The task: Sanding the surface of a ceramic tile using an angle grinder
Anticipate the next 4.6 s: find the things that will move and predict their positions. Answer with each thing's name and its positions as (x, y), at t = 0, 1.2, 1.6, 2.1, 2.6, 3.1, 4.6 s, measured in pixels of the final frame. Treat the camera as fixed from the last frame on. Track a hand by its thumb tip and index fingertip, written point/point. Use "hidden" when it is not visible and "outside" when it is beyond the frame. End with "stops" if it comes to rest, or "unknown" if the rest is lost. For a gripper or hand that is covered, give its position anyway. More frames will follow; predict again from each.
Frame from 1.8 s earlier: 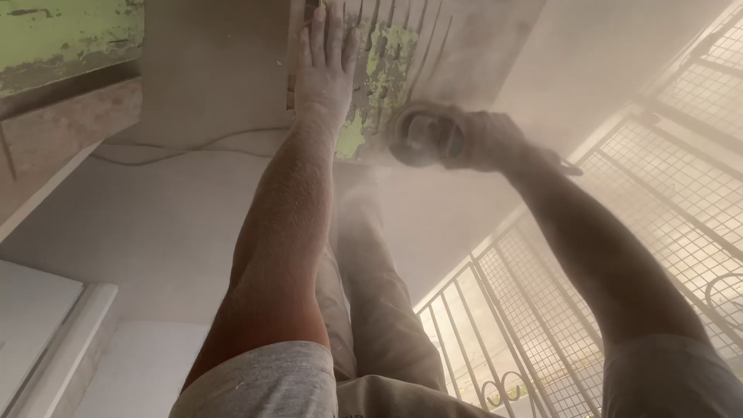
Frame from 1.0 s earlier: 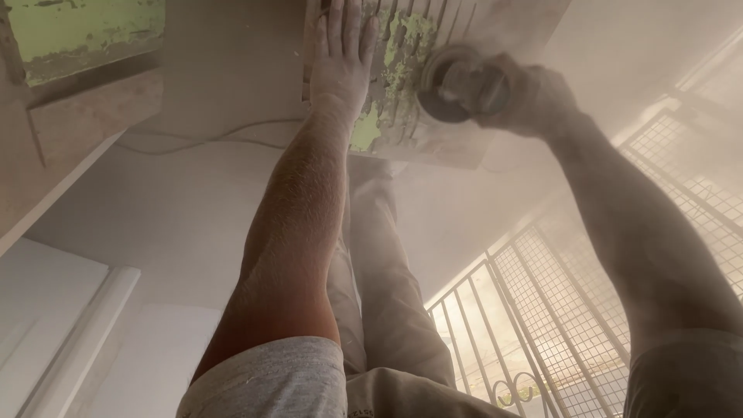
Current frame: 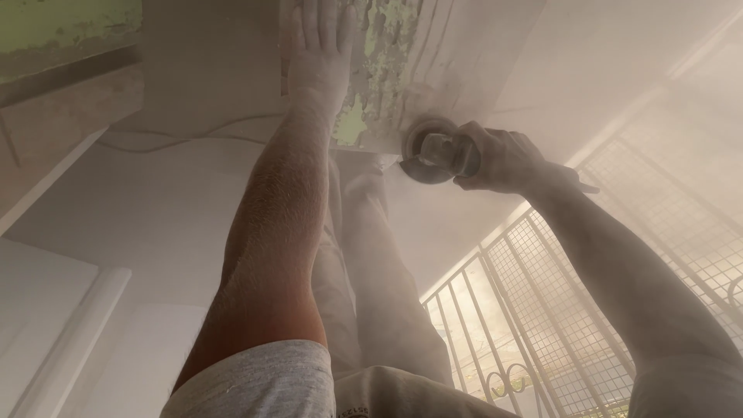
angle grinder: (455, 154) (462, 82) (473, 50) (469, 52) outside (470, 18) (484, 4)
ceramic tile with mortar and green paint patches: (406, 49) (409, 38) (408, 44) (410, 39) (406, 43) (406, 43) (420, 42)
left hand: (328, 70)/(351, 7) (335, 68)/(352, 7) (343, 79)/(354, 3) (322, 69)/(355, 4) stops
right hand: (463, 181)/(460, 143) (468, 114)/(462, 55) (476, 90)/(476, 24) (469, 87)/(467, 27) (482, 38)/outside (469, 54)/outside (480, 45)/outside

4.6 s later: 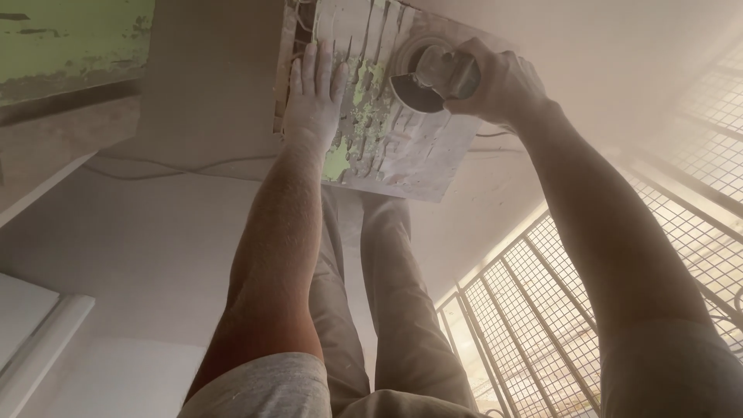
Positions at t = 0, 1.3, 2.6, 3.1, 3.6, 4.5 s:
angle grinder: (453, 73) (445, 138) (445, 113) (454, 90) (423, 132) (429, 177)
ceramic tile with mortar and green paint patches: (401, 98) (392, 90) (388, 87) (387, 88) (391, 86) (390, 83)
left hand: (313, 118)/(347, 62) (304, 101)/(348, 60) (309, 119)/(348, 62) (315, 111)/(351, 57) (312, 115)/(350, 55) (304, 109)/(351, 57)
right hand: (450, 105)/(457, 56) (447, 163)/(444, 116) (464, 139)/(427, 90) (460, 118)/(453, 67) (426, 158)/(429, 115) (434, 201)/(428, 158)

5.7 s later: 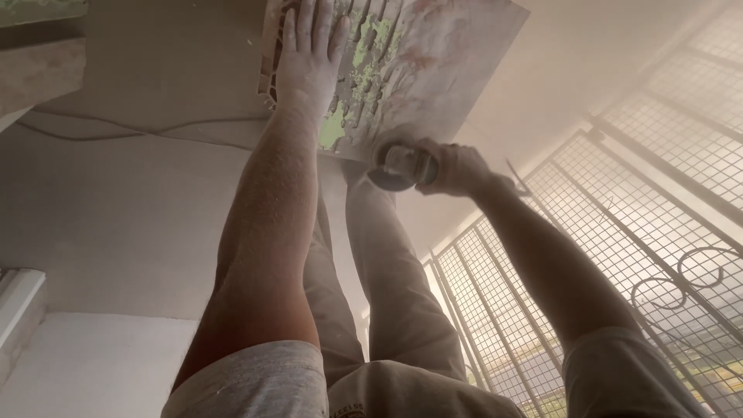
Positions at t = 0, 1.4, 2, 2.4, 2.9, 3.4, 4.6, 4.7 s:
angle grinder: (414, 165) (431, 236) (439, 235) (423, 244) (423, 224) (435, 206) (421, 204) (419, 203)
ceramic tile with mortar and green paint patches: (392, 64) hidden (361, 43) (360, 57) (376, 77) (376, 85) (371, 81) (370, 81)
right hand: (424, 189)/(412, 147) (423, 256)/(436, 239) (433, 254)/(444, 236) (416, 265)/(430, 243) (421, 242)/(435, 212) (434, 222)/(449, 194) (421, 219)/(433, 190) (418, 217)/(431, 191)

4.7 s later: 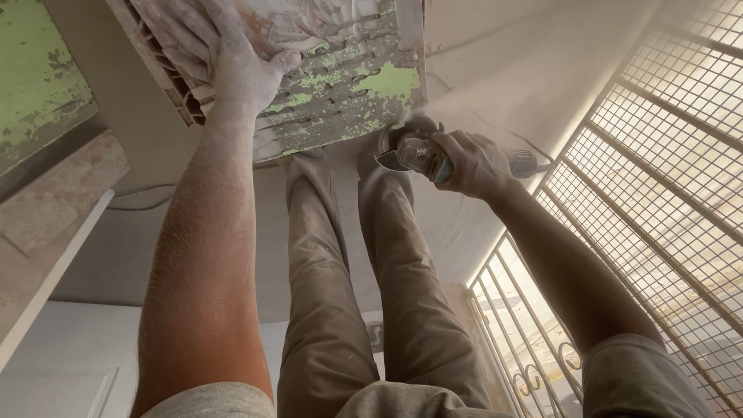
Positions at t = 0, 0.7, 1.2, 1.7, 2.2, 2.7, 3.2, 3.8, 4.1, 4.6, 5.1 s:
angle grinder: (426, 158) (428, 158) (431, 155) (421, 157) (410, 159) (406, 165) (417, 157) (409, 154) (407, 153) (399, 155) (390, 157)
right hand: (433, 175)/(435, 137) (437, 182)/(436, 138) (440, 179)/(438, 136) (435, 177)/(427, 138) (420, 180)/(417, 135) (416, 181)/(414, 140) (428, 179)/(424, 138) (421, 175)/(418, 132) (419, 173)/(415, 132) (407, 178)/(407, 132) (393, 180)/(395, 135)

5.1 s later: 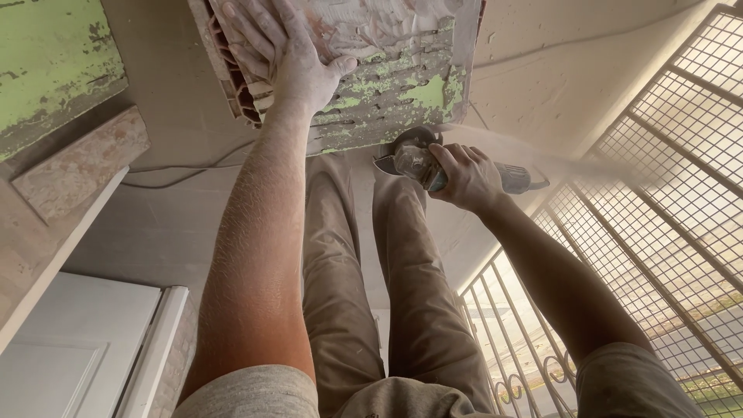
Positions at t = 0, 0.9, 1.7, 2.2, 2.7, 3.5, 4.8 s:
angle grinder: (423, 166) (423, 177) (410, 168) (400, 168) (393, 171) (386, 174) (359, 175)
right hand: (422, 188)/(431, 146) (419, 202)/(435, 159) (410, 193)/(425, 149) (404, 194)/(415, 148) (400, 198)/(408, 150) (396, 197)/(400, 149) (368, 198)/(373, 156)

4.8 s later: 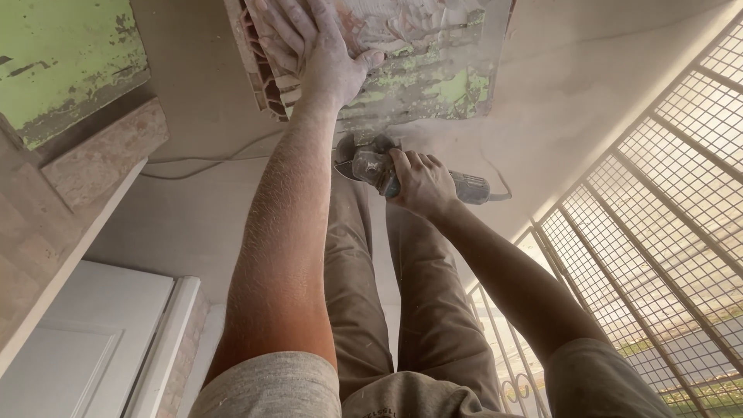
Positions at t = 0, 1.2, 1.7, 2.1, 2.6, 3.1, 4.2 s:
angle grinder: (380, 171) (392, 171) (383, 171) (379, 170) (370, 172) (364, 172) (351, 178)
ceramic tile with mortar and green paint patches: (376, 35) (375, 38) (375, 39) (376, 44) (373, 46) (372, 53) (371, 55)
left hand: (384, 54)/outside (384, 54)/outside (381, 56)/outside (384, 57)/outside (384, 57)/outside (380, 53)/(340, 14) (381, 57)/(341, 21)
right hand: (388, 195)/(394, 152) (396, 195)/(406, 152) (389, 194)/(398, 154) (389, 189)/(394, 154) (379, 197)/(382, 153) (374, 191)/(377, 154) (352, 203)/(353, 161)

